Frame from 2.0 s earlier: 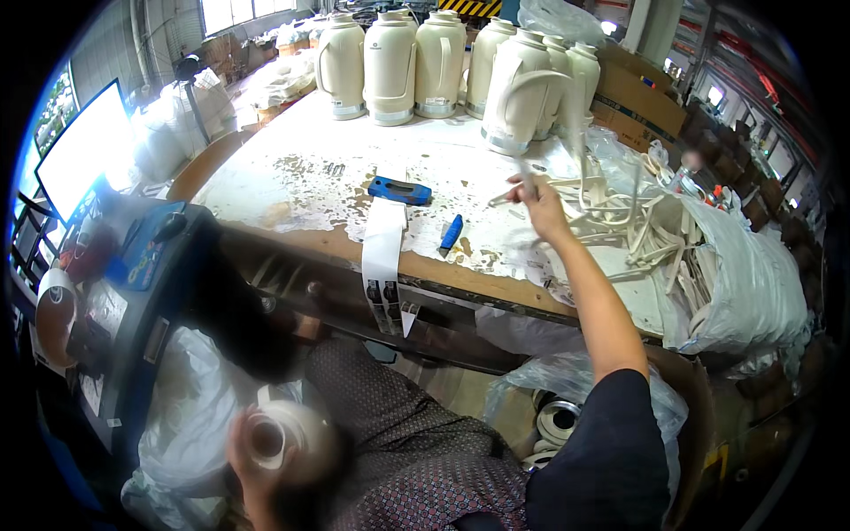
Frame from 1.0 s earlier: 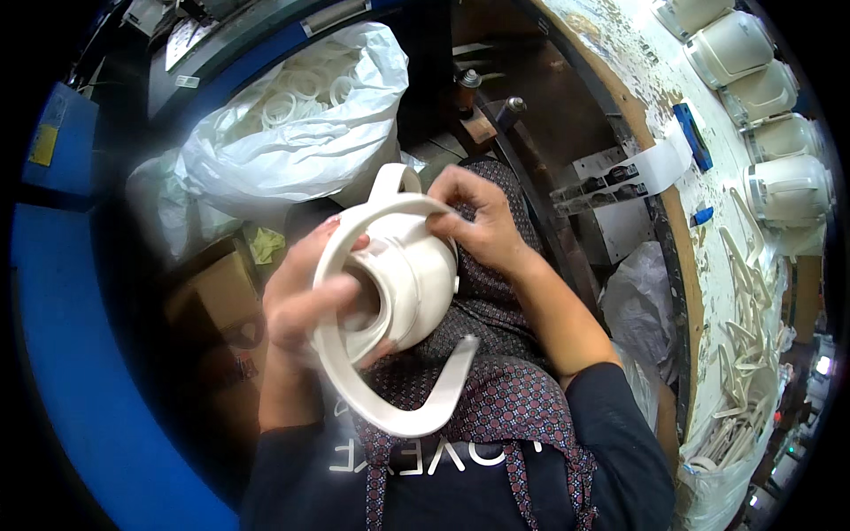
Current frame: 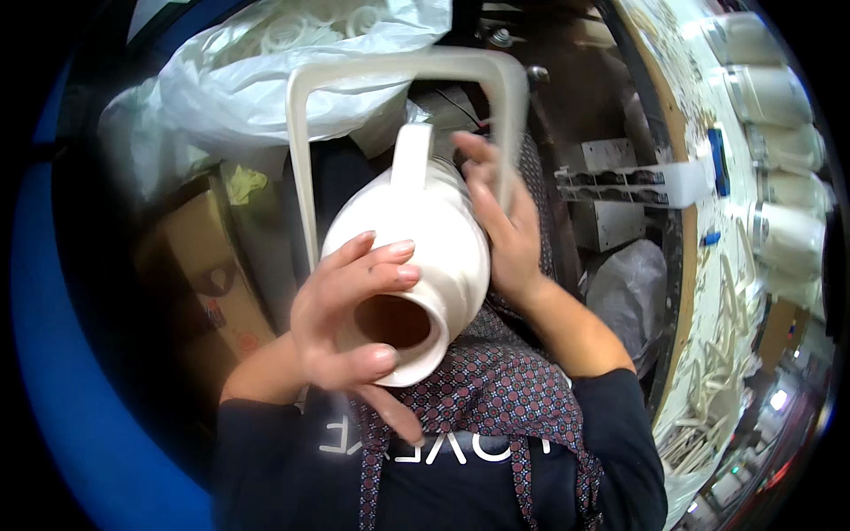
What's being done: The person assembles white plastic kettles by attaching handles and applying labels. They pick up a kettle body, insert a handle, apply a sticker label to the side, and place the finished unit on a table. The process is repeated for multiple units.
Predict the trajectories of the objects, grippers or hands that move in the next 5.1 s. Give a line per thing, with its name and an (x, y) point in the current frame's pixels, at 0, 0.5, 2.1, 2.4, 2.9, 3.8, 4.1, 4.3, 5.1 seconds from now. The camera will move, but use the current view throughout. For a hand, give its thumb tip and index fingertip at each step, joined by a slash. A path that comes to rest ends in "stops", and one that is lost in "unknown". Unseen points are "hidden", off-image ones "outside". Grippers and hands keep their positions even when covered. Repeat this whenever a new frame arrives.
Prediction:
white plastic kettle body: (405, 265) (433, 254) (768, 192) (790, 186) stops
white U-shaped carry handle: (405, 64) (441, 75) hidden hidden hidden hidden hidden hidden hidden
small colourful sticker label: hidden hidden hidden hidden hidden hidden (558, 228) (564, 185) (421, 196)
white strip of sticker backing: (644, 185) (644, 185) (644, 185) (644, 185) (659, 169) (659, 172) (654, 183) stops
left hand: (412, 441)/(401, 346) (387, 184)/(396, 123) (392, 182)/(393, 175) (401, 194)/(404, 185) (400, 202)/(404, 188) (402, 202)/(404, 181) (404, 193)/(406, 172) (424, 198)/(428, 152) (419, 187)/(415, 187)
right hand: (483, 181)/(471, 164) (563, 259)/(506, 201) (781, 183)/(787, 190) (670, 202)/(681, 207) (639, 191)/(657, 189) (627, 209)/(631, 206) (568, 232)/(569, 235) (573, 190)/(590, 186) (435, 182)/(440, 171)

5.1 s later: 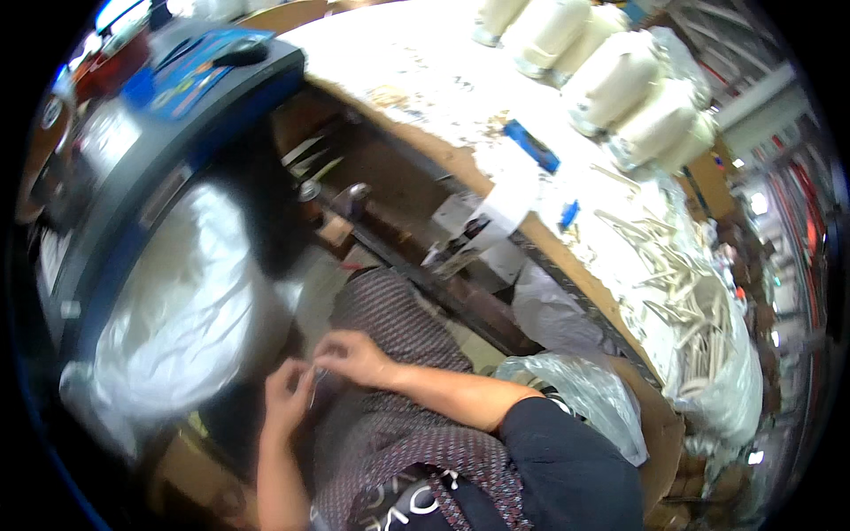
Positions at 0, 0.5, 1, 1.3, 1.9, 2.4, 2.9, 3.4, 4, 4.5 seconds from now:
white plastic kettle body: hidden hidden hidden hidden hidden outside (223, 505) (181, 528) (277, 420) (291, 409)
small colourful sticker label: (316, 378) (309, 381) (331, 347) (334, 328) (321, 341) (316, 338) (332, 332) (318, 324) (311, 391) (349, 418)
left hand: (311, 373)/(309, 373) (303, 374)/(301, 369) (315, 378)/(295, 352) (317, 380)/(276, 348) (319, 389)/(310, 391) (307, 391)/(299, 387) (215, 472)/(197, 470) (162, 509)/outside (308, 438)/(273, 406) (324, 449)/(318, 445)
right hand: (318, 363)/(317, 351) (316, 365)/(318, 357) (343, 335)/(349, 333) (347, 324)/(352, 324) (346, 324)/(352, 325) (347, 321)/(350, 322) (345, 328)/(348, 327) (334, 319)/(329, 311) (357, 405)/(329, 406) (378, 408)/(381, 402)

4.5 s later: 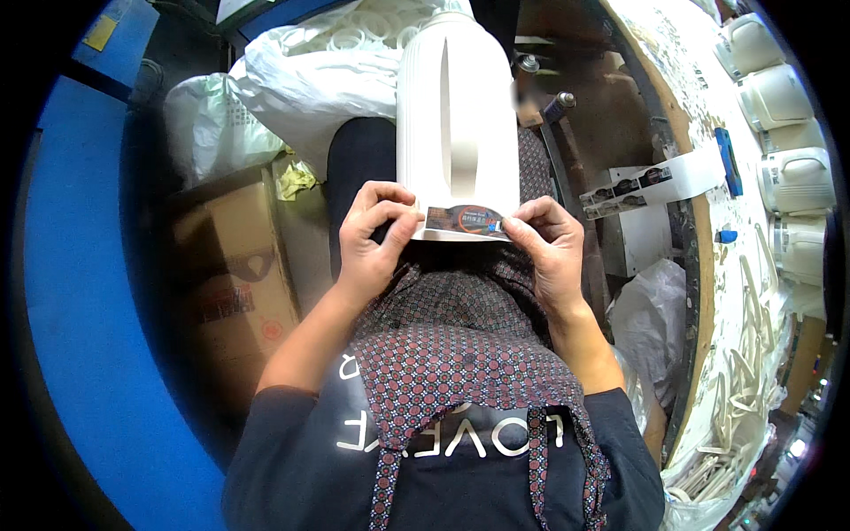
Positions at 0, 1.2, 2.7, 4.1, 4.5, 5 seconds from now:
white plastic kettle body: (457, 130) (479, 121) (462, 203) (496, 187) (515, 198) (494, 203)
translucent white gasket ring: hidden hidden (503, 189) (561, 204) (545, 202) hidden
left hand: (422, 224)/(418, 218) (395, 223)/(387, 212) (472, 218)/(462, 91) (518, 246)/(482, 186) (540, 266)/(510, 92) (529, 266)/(544, 181)
right hand: (507, 221)/(514, 219) (506, 202)/(547, 160) (511, 205)/(527, 174) (547, 226)/(555, 222) (542, 235)/(541, 190) (547, 274)/(524, 248)

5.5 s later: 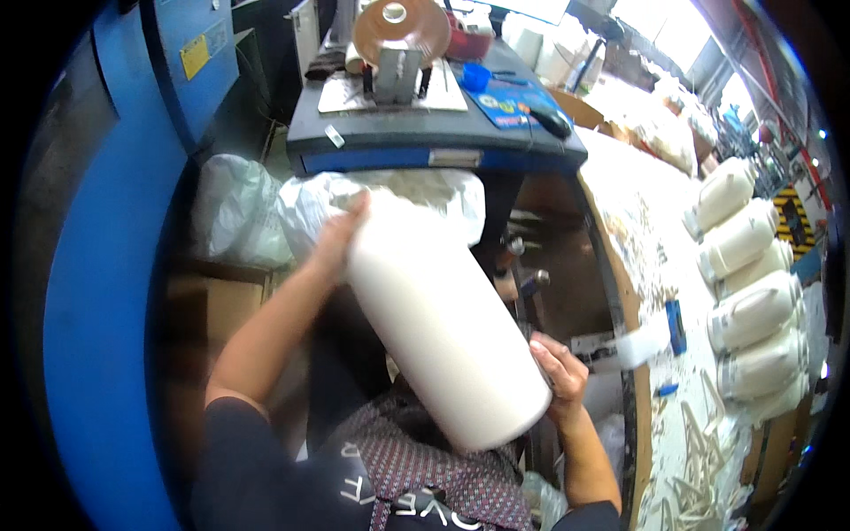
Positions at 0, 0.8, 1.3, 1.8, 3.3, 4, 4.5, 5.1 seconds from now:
white plastic kettle body: (445, 323) (447, 18) (418, 34) stops
white plastic kettle body: (401, 32) (270, 50) (226, 183) (407, 245) (362, 309) (405, 335) (439, 341) (465, 322)
white kettle base with chrome band: hidden hidden hidden hidden (555, 475) (559, 371) (525, 369) (552, 341)
left hand: (358, 196)/(379, 207) (269, 99)/(271, 93) (239, 262)/(244, 253) (323, 375)/(300, 292) (267, 200)/(295, 199) (278, 277)/(315, 270) (277, 289)/(307, 279) (274, 270)/(302, 261)
right hand: (527, 372)/(536, 343) (471, 33)/(472, 33) (456, 46)/(469, 25) (444, 337)/(469, 282) (566, 478)/(591, 467) (535, 398)/(570, 374) (488, 419)/(545, 381) (557, 348)/(561, 321)

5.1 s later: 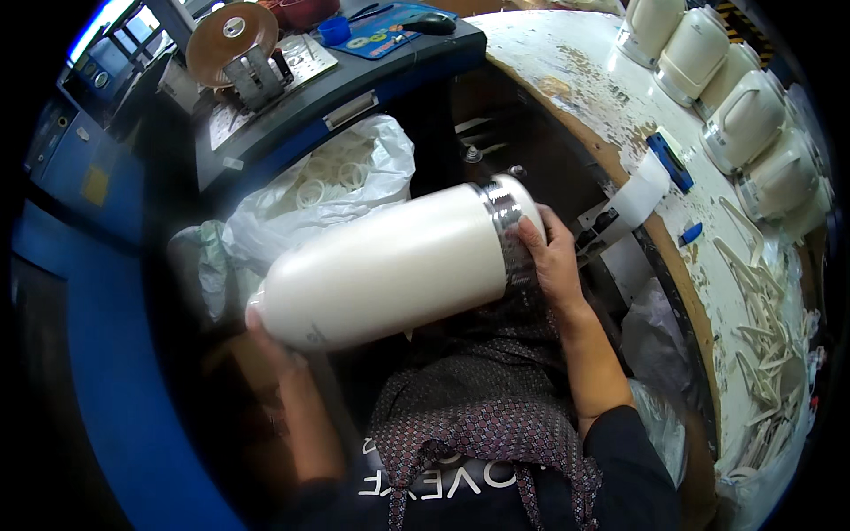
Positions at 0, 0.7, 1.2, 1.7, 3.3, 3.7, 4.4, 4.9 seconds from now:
white plastic kettle body: (392, 272) (394, 307) (409, 294) (414, 297) (412, 332) (342, 356) (773, 175) (769, 170)
white kettle base with chrome band: (515, 239) (496, 290) (483, 341) hidden hidden (467, 360) (734, 213) (730, 202)
white U-shaped carry handle: hidden hidden (711, 223) (697, 173) (519, 241) (68, 307) hidden hidden
left hand: (245, 314)/(265, 291) (294, 405)/(271, 339) (284, 280)/(280, 189) (374, 275)/(347, 282) (401, 351)/(395, 311) (143, 259)/(106, 294) (423, 295)/(430, 292) (432, 314)/(435, 306)
right hand: (520, 245)/(519, 212) (489, 228)/(480, 221) (672, 209)/(673, 228) (725, 257)/(726, 235) (445, 421)/(431, 394) (405, 318)/(404, 292) (763, 173)/(776, 191) (618, 213)/(620, 189)

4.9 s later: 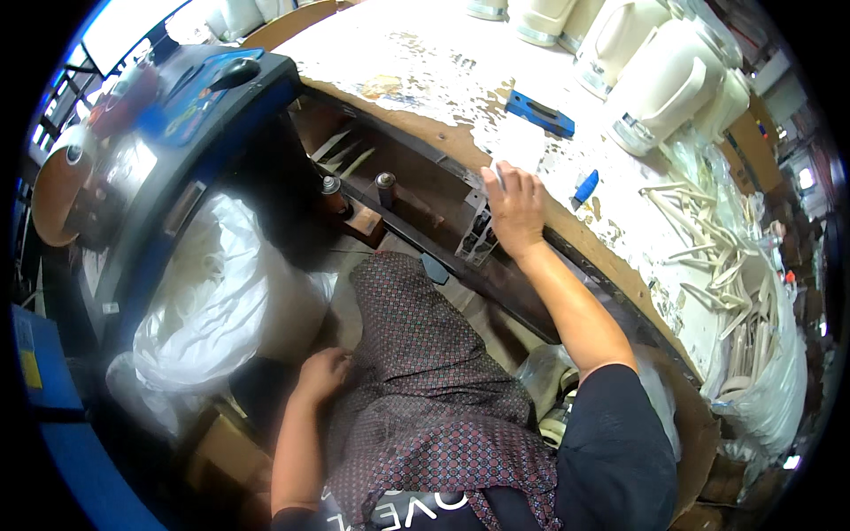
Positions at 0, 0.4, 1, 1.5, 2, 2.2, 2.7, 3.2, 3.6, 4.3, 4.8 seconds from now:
small colourful sticker label: hidden (498, 184) (488, 220) (329, 334) (325, 333) (331, 330) stops
white strip of sticker backing: (498, 192) (497, 190) (500, 197) (507, 210) stops
left hand: (346, 362)/(347, 352) (341, 368)/(339, 355) (342, 369)/(339, 354) (300, 341)/(324, 332) (315, 340)/(324, 342) (318, 340)/(328, 345) (322, 346)/(334, 350) (327, 347)/(337, 351) (328, 347)/(336, 351) (331, 350)/(334, 352) (328, 357)/(327, 349)
right hand: (494, 195)/(487, 170) (499, 182)/(510, 180) (497, 229)/(499, 227) (356, 327)/(353, 322) (350, 332)/(351, 328) (352, 325)/(355, 323) stops

